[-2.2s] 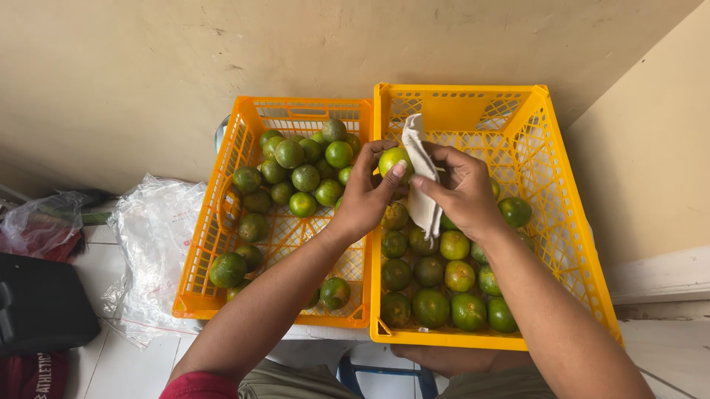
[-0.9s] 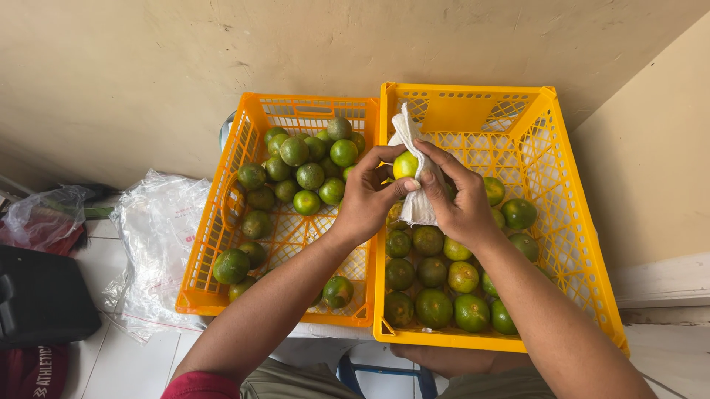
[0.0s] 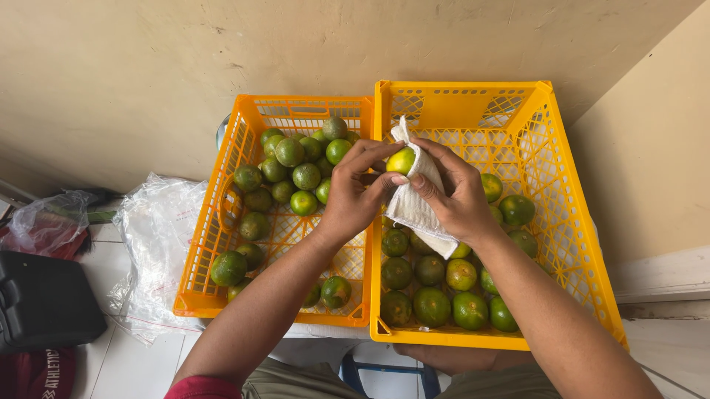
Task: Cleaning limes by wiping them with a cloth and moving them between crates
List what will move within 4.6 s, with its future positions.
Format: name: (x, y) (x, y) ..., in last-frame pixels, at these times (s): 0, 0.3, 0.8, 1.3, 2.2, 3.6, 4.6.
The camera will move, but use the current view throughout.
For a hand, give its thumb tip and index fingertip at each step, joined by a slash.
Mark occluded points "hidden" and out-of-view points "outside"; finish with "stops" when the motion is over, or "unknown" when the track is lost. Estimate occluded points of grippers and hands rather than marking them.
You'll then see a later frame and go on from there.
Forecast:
left hand: (404, 170)/(399, 140) (391, 157)/(397, 150) (398, 165)/(398, 145) (396, 161)/(403, 145) (404, 164)/(408, 150) (390, 158)/(391, 136) (406, 174)/(409, 144)
right hand: (417, 176)/(416, 139) (405, 186)/(409, 143) (406, 182)/(412, 146) (416, 177)/(414, 148) (431, 163)/(421, 144) (413, 178)/(412, 146) (429, 168)/(425, 135)

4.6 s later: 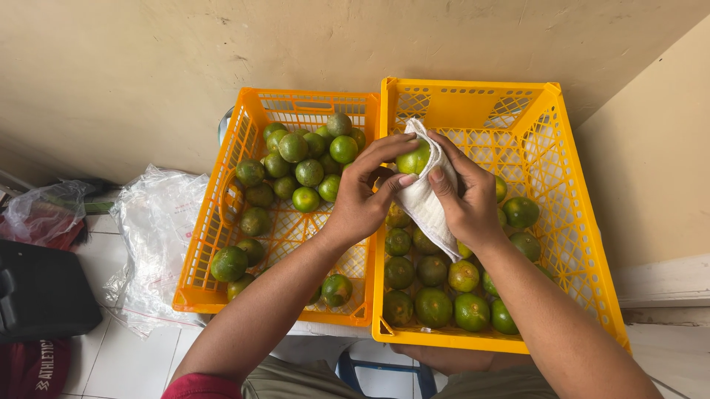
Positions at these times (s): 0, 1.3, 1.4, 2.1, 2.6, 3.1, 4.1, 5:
white cloth: (426, 193) (426, 193) (427, 191) (425, 189) (425, 189) (421, 187) (424, 192) (420, 178)
left hand: (413, 173)/(417, 142) (415, 175)/(422, 142) (414, 171)/(418, 139) (409, 168)/(411, 138) (413, 171)/(414, 139) (402, 160)/(407, 140) (414, 169)/(404, 134) (406, 167)/(404, 132)
right hand: (436, 168)/(433, 134) (436, 168)/(432, 138) (441, 163)/(431, 136) (429, 171)/(429, 138) (432, 167)/(428, 138) (419, 178)/(421, 144) (434, 166)/(435, 132) (415, 178)/(413, 141)

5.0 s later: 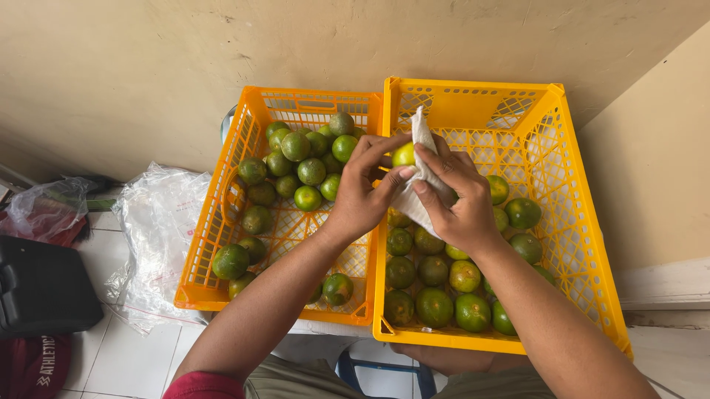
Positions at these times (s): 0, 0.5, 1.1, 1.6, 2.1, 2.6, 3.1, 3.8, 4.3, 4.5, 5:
white cloth: (423, 177) (422, 180) (420, 187) (424, 183) (424, 182) (420, 186) (423, 190) (425, 191) (423, 175) (423, 174) (425, 186)
left hand: (408, 167)/(407, 132) (407, 163)/(407, 134) (410, 168)/(406, 141) (414, 171)/(405, 137) (409, 164)/(405, 128) (411, 169)/(402, 144) (418, 181)/(409, 149) (414, 172)/(406, 147) (406, 167)/(396, 143) (416, 178)/(409, 151) (418, 174)/(416, 146)
right hand: (418, 177)/(416, 140) (424, 173)/(418, 145) (419, 178)/(417, 147) (427, 173)/(426, 143) (424, 172)/(419, 143) (414, 179)/(419, 141) (429, 175)/(427, 137) (437, 168)/(430, 141) (407, 187)/(430, 139) (431, 177)/(426, 136) (449, 166)/(429, 136)

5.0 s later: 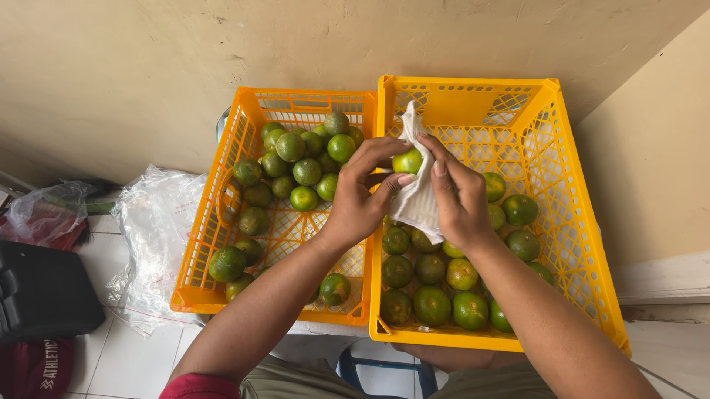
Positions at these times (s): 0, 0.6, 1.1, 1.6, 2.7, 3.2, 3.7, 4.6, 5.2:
left hand: (412, 172)/(409, 144) (407, 168)/(412, 136) (405, 166)/(408, 139) (411, 172)/(412, 140) (404, 163)/(401, 141) (396, 157)/(398, 139) (404, 167)/(404, 137) (409, 170)/(412, 136) (402, 167)/(402, 135)
right hand: (443, 164)/(422, 134) (445, 160)/(427, 134) (430, 170)/(423, 140) (430, 167)/(426, 135) (426, 171)/(424, 136) (421, 170)/(419, 139) (433, 166)/(425, 136) (444, 162)/(426, 132) (430, 169)/(418, 136)

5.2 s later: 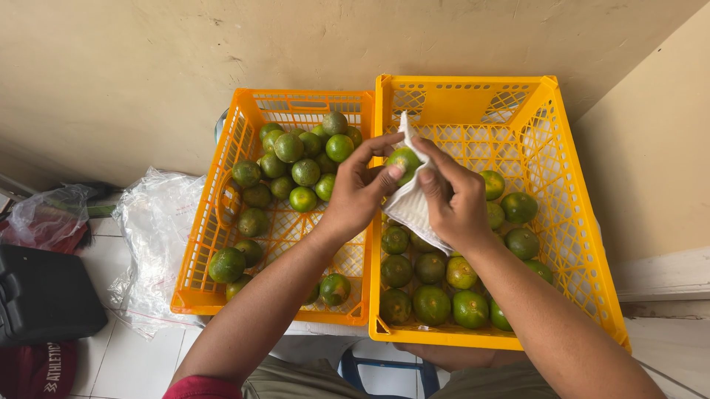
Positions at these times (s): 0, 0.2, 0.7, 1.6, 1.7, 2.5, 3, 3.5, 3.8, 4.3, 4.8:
yellow-green lime: (403, 165) (396, 160) (398, 161) (403, 154) (404, 155) (407, 159) (410, 159) (407, 156) (403, 161) (406, 287) (406, 287)
white cloth: (414, 192) (411, 179) (410, 180) (416, 177) (416, 180) (415, 190) (413, 190) (414, 189) (412, 189) (404, 201) (448, 161)
left hand: (399, 166)/(399, 134) (390, 158)/(394, 142) (388, 154)/(396, 138) (390, 158)/(397, 146) (394, 161)/(398, 145) (396, 163)/(403, 137) (405, 172)/(396, 132) (404, 168)/(398, 135) (407, 171)/(409, 138) (394, 153)/(392, 143) (427, 197)/(422, 200)
right hand: (426, 168)/(414, 134) (406, 178)/(404, 143) (408, 178)/(408, 141) (413, 176)/(415, 139) (416, 172)/(416, 136) (424, 172)/(421, 131) (426, 170)/(423, 134) (426, 173)/(423, 138) (422, 169)/(416, 132) (408, 166)/(401, 135) (469, 135)/(473, 119)

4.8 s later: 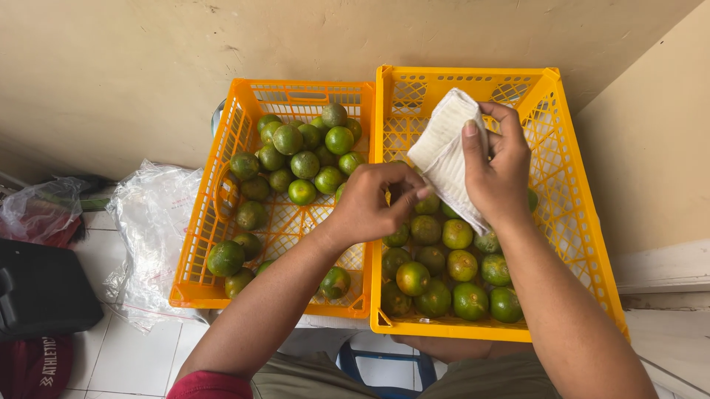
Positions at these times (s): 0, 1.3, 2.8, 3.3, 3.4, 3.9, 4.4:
yellow-green lime: (413, 278) (409, 153) (403, 153) (411, 145) (409, 146) (397, 144) (351, 113)
white cloth: (450, 153) (422, 181) (412, 185) (425, 171) (422, 169) (411, 171) (440, 132)
left hand: (430, 189)/(425, 192) (410, 170)/(406, 130) (404, 161)/(402, 129) (399, 154)/(399, 130) (399, 154)/(396, 134) (400, 154)/(389, 123) (355, 124)/(335, 98)
right hand: (472, 127)/(476, 110) (440, 154)/(419, 124) (413, 171)/(409, 136) (424, 172)/(417, 140) (419, 171)/(412, 128) (401, 172)/(409, 124) (459, 148)/(463, 120)

